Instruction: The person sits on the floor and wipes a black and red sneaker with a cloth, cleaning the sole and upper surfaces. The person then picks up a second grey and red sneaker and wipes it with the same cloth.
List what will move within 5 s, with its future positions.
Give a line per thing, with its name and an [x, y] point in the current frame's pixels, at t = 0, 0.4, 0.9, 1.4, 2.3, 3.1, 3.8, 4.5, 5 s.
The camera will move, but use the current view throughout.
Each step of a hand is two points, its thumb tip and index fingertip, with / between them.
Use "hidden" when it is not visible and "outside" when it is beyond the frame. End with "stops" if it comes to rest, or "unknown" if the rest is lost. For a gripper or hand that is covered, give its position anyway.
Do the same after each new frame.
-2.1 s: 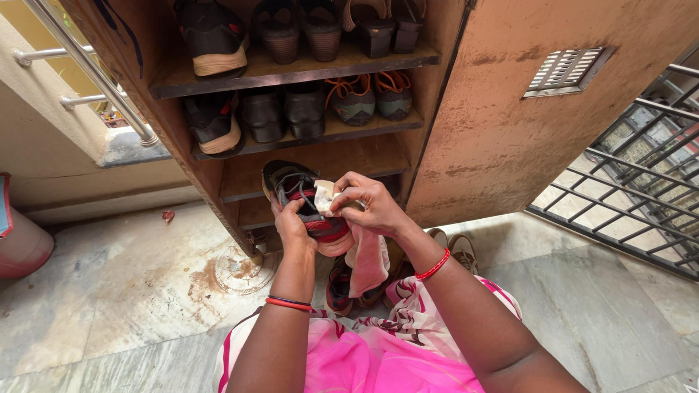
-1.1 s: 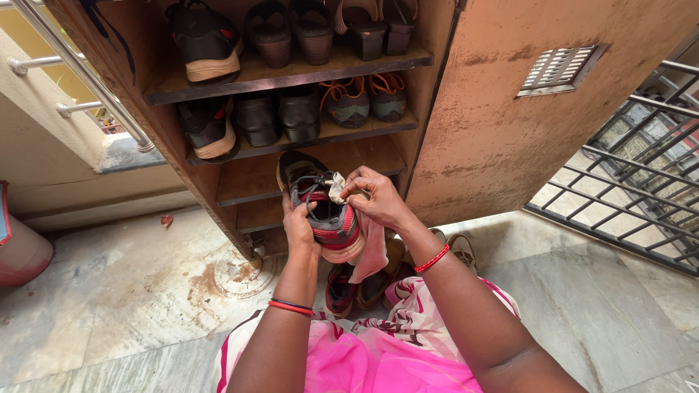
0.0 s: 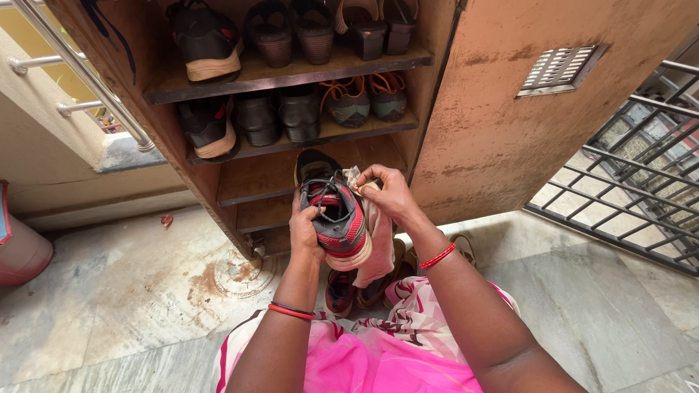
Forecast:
pale pink cloth: [377, 233] [378, 234] [379, 231] [383, 242] [383, 239] [378, 224] [389, 242] [384, 231] [384, 236]
left hand: [320, 211]/[305, 181] [319, 208]/[309, 180] [323, 209]/[315, 179] [327, 212]/[310, 183] [327, 206]/[309, 179] [331, 209]/[317, 177] [333, 204]/[320, 177] [330, 224]/[310, 178] [330, 220]/[312, 178]
right hand: [362, 190]/[359, 186] [361, 198]/[359, 194] [364, 197]/[360, 192] [360, 194]/[359, 192] [350, 202]/[357, 196] [365, 182]/[364, 180] [359, 192]/[366, 187] [366, 183]/[366, 182] [354, 197]/[360, 193]

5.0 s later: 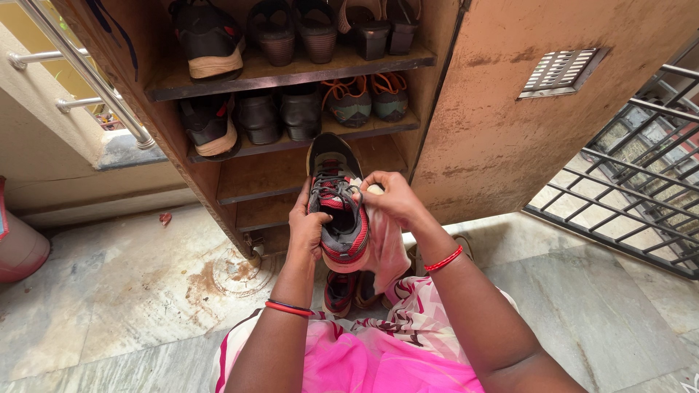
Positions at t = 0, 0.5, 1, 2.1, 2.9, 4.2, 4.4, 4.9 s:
grey and red sneaker: [339, 203] [341, 205] [339, 207] [343, 210] [354, 213] [345, 210] [341, 210] [332, 208]
pale pink cloth: [384, 236] [378, 227] [382, 239] [390, 216] [384, 190] [383, 212] [380, 213] [367, 209]
left hand: [330, 219]/[312, 177] [329, 223]/[319, 176] [328, 223]/[315, 179] [327, 219]/[325, 182] [336, 216]/[344, 205] [323, 212]/[324, 197] [321, 211]/[324, 195] [312, 208]/[321, 198]
right hand: [354, 197]/[361, 193] [362, 189]/[362, 184] [362, 198]/[361, 193] [379, 170]/[379, 163] [383, 156]/[388, 147] [371, 192]/[364, 174] [371, 194]/[364, 176] [356, 208]/[345, 168]

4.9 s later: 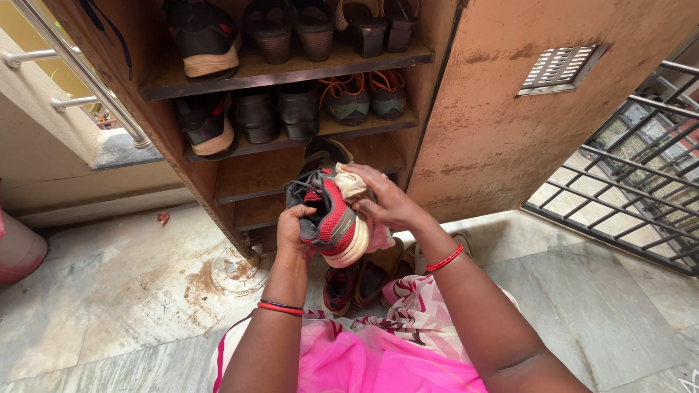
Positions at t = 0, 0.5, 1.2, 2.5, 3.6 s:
grey and red sneaker: [331, 206] [337, 204] [337, 202] [344, 205] [350, 206]
pale pink cloth: [366, 207] [383, 222] [381, 221] [384, 222] [386, 217]
left hand: [311, 207]/[320, 196] [315, 207]/[322, 195] [314, 208]/[317, 193] [328, 221]/[322, 174] [339, 224]/[316, 177]
right hand: [355, 207]/[344, 166] [364, 179]/[361, 159] [360, 183]/[355, 162] [371, 178]/[370, 160] [373, 174]/[374, 156]

